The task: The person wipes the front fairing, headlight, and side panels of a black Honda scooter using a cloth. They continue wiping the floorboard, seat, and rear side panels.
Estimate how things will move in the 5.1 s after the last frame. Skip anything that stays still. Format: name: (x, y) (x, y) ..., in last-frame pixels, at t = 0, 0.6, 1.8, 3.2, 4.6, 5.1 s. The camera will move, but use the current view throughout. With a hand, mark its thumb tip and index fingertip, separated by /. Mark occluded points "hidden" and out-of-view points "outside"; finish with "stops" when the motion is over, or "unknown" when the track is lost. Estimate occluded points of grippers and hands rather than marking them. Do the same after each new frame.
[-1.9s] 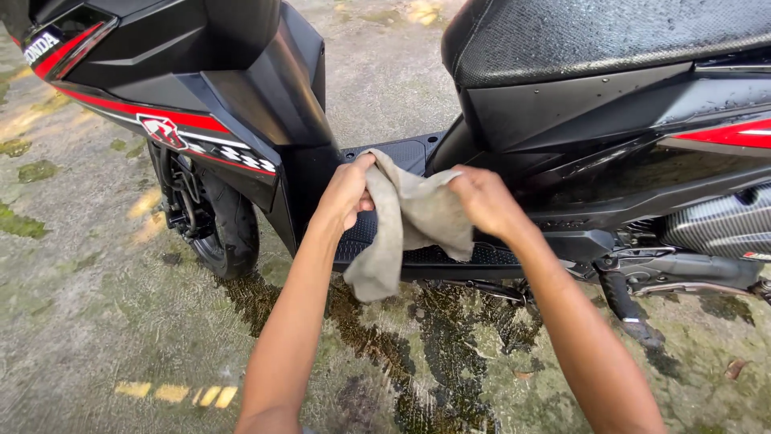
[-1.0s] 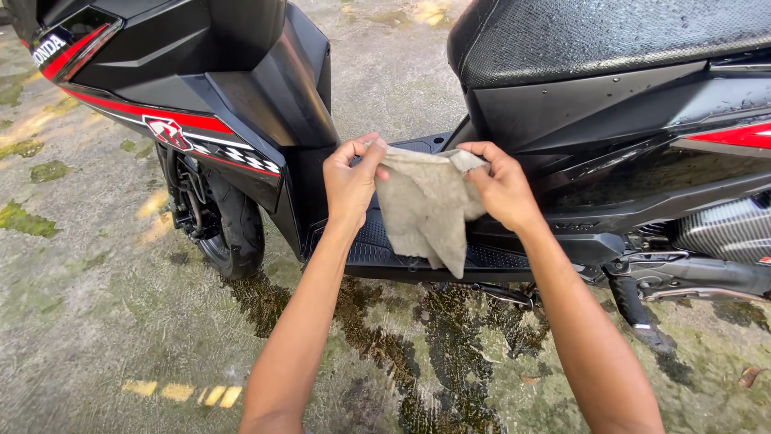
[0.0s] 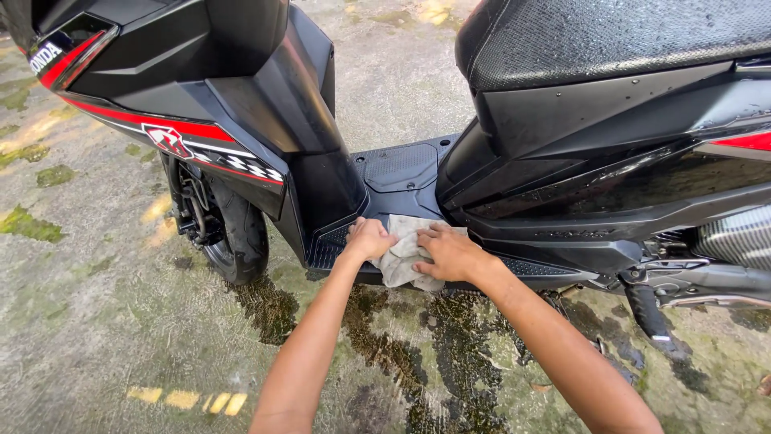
grey-beige wiping cloth: (410, 251) (431, 250) (514, 216) (526, 214) (498, 238) (443, 200)
left hand: (397, 240)/(385, 242) (429, 231)/(424, 225) (494, 205)/(498, 198) (424, 177)/(426, 169) (398, 181)/(401, 176) (396, 170)/(397, 164)
right hand: (414, 267)/(421, 245) (457, 213)/(445, 182) (524, 176)/(546, 148) (512, 219)/(500, 196) (487, 251)/(463, 239) (420, 213)/(414, 202)

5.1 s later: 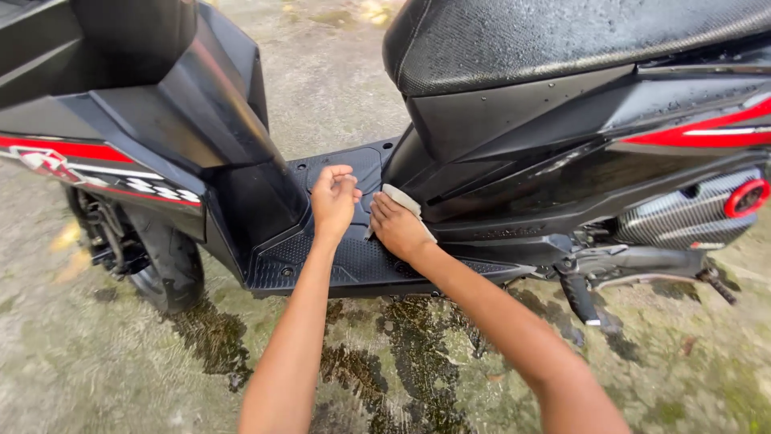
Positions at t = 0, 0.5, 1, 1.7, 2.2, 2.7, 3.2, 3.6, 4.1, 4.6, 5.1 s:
grey-beige wiping cloth: (401, 207) (515, 250) (734, 130) (443, 204) (427, 215) (427, 194) (458, 217) (493, 136) (556, 134) (500, 139) (626, 133)
left hand: (350, 179)/(351, 173) (383, 188)/(380, 182) (383, 188)/(382, 178) (390, 164)/(391, 154) (387, 171)/(391, 164) (458, 210)/(457, 190) (459, 222)/(455, 193) (487, 184)/(497, 129) (549, 139)/(569, 101) (509, 152)/(512, 119) (644, 160)/(664, 112)
right hand: (378, 222)/(371, 211) (511, 276)/(491, 260) (719, 115)/(751, 105) (420, 220)/(419, 208) (396, 226)/(393, 214) (457, 203)/(456, 165) (553, 219)/(582, 188) (576, 223)/(589, 204) (579, 229)/(588, 210) (586, 228)/(593, 209) (615, 214)/(649, 195)

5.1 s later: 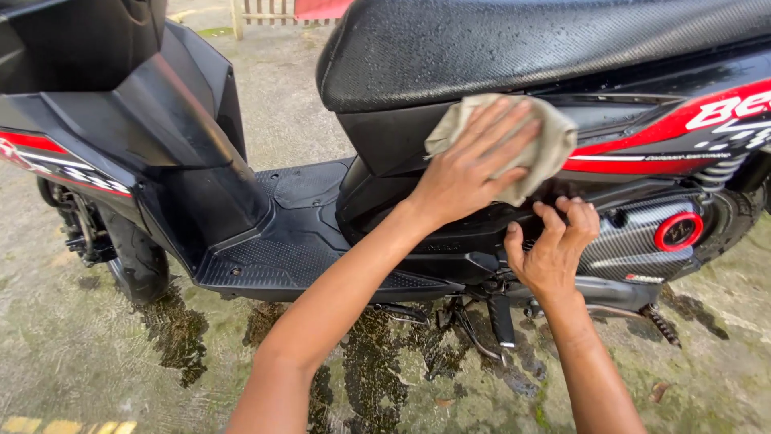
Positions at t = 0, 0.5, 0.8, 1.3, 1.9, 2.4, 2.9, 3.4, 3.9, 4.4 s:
grey-beige wiping cloth: (512, 145) (442, 212) (491, 208) (391, 241) (433, 233) (316, 233) (370, 226) (577, 111) (556, 36) (419, 52)
left hand: (529, 170)/(540, 127) (455, 230)/(460, 202) (490, 217)/(527, 202) (384, 254)/(413, 239) (422, 240)/(459, 236) (305, 244)/(310, 223) (356, 192)/(369, 193) (335, 174)/(343, 174) (358, 212)/(344, 177) (356, 212)/(344, 181)
right hand: (514, 221)/(539, 203) (538, 211)/(583, 180) (563, 217)/(588, 185) (559, 213)/(586, 183) (562, 217)/(588, 185) (495, 220)/(499, 193) (398, 227)/(396, 229) (576, 116)/(578, 130) (500, 50)/outside (348, 76)/(374, 23)

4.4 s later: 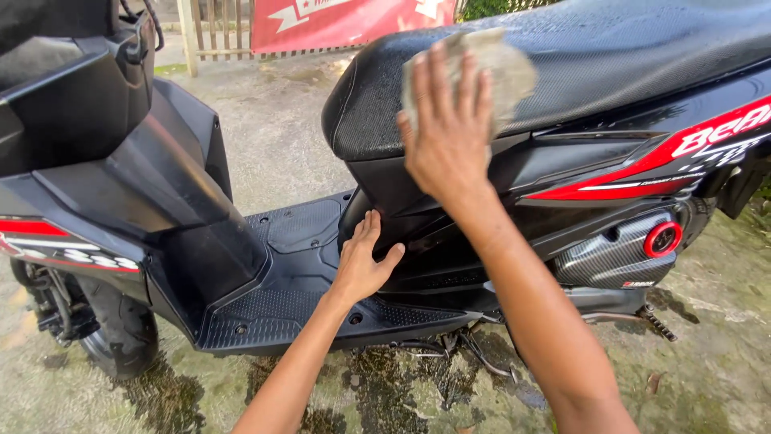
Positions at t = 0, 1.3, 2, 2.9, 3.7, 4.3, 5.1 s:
grey-beige wiping cloth: (476, 82) (722, 28) (555, 144) (753, 119) (590, 130) (692, 117) (559, 158)
left hand: (398, 249)/(376, 218) (396, 247)/(379, 211) (396, 244)/(377, 209) (394, 242)/(376, 209) (394, 232)/(376, 203) (391, 221)/(382, 202) (388, 210)/(382, 200)
right hand: (398, 112)/(423, 55) (707, 35)/outside (512, 174)/(518, 155) (755, 114)/(770, 81) (529, 153)/(534, 125) (619, 118)/(626, 91) (484, 160)/(494, 134)

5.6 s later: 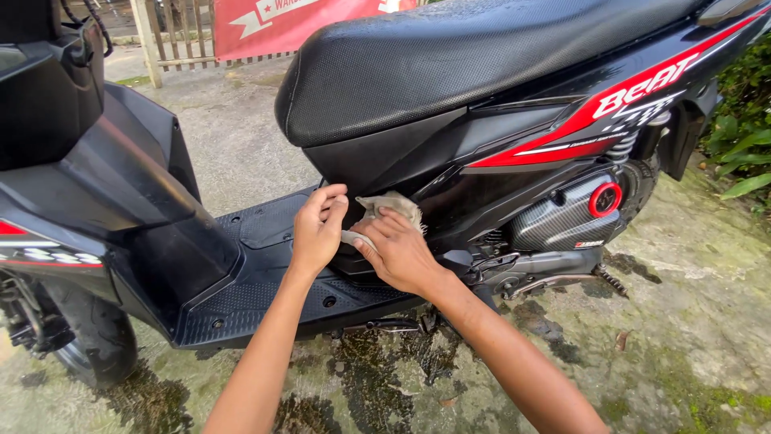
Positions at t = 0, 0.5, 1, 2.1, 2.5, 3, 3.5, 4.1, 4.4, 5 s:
grey-beige wiping cloth: (388, 217) (398, 240) (386, 244) (450, 207) (501, 181) (539, 184) (585, 176) (442, 250) (566, 194) (417, 258)
left hand: (345, 200)/(345, 188) (388, 232)/(386, 234) (376, 215)/(386, 216) (443, 207)/(448, 194) (457, 196)/(453, 176) (399, 183)/(395, 177) (411, 187)/(406, 177) (399, 200)/(394, 180) (405, 202)/(393, 178) (428, 215)/(419, 196)
right hand: (354, 241)/(353, 229) (408, 206)/(390, 218) (406, 255)/(408, 247) (462, 195)/(488, 159) (504, 180)/(505, 173) (535, 194)/(539, 179) (568, 192)/(564, 188) (441, 258)/(429, 254) (564, 197)/(569, 185) (430, 269)/(429, 248)

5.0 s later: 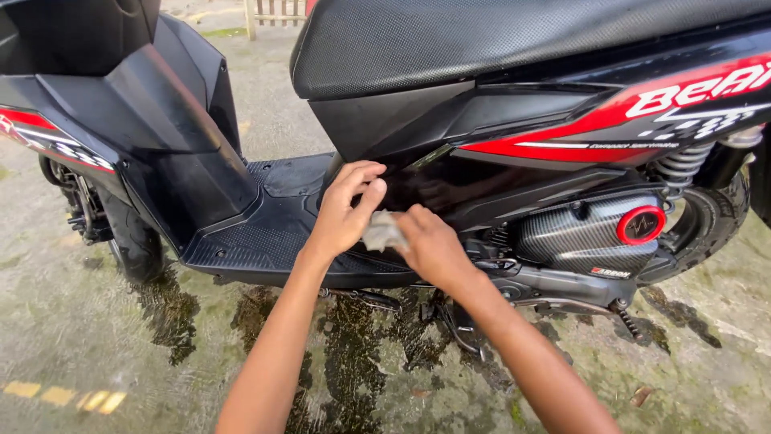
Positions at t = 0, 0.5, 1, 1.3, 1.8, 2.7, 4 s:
grey-beige wiping cloth: (383, 231) (436, 286) (402, 327) (409, 359) (420, 363) (426, 325) (467, 262)
left hand: (383, 185)/(387, 167) (404, 266)/(450, 243) (393, 298)/(393, 306) (398, 346)/(393, 340) (428, 361)/(433, 350) (418, 305)/(393, 290) (447, 214)/(438, 199)
right hand: (395, 246)/(397, 224) (427, 278)/(421, 247) (393, 331)/(403, 306) (413, 341)/(416, 323) (433, 331)/(428, 323) (441, 321)/(431, 315) (489, 196)/(470, 216)

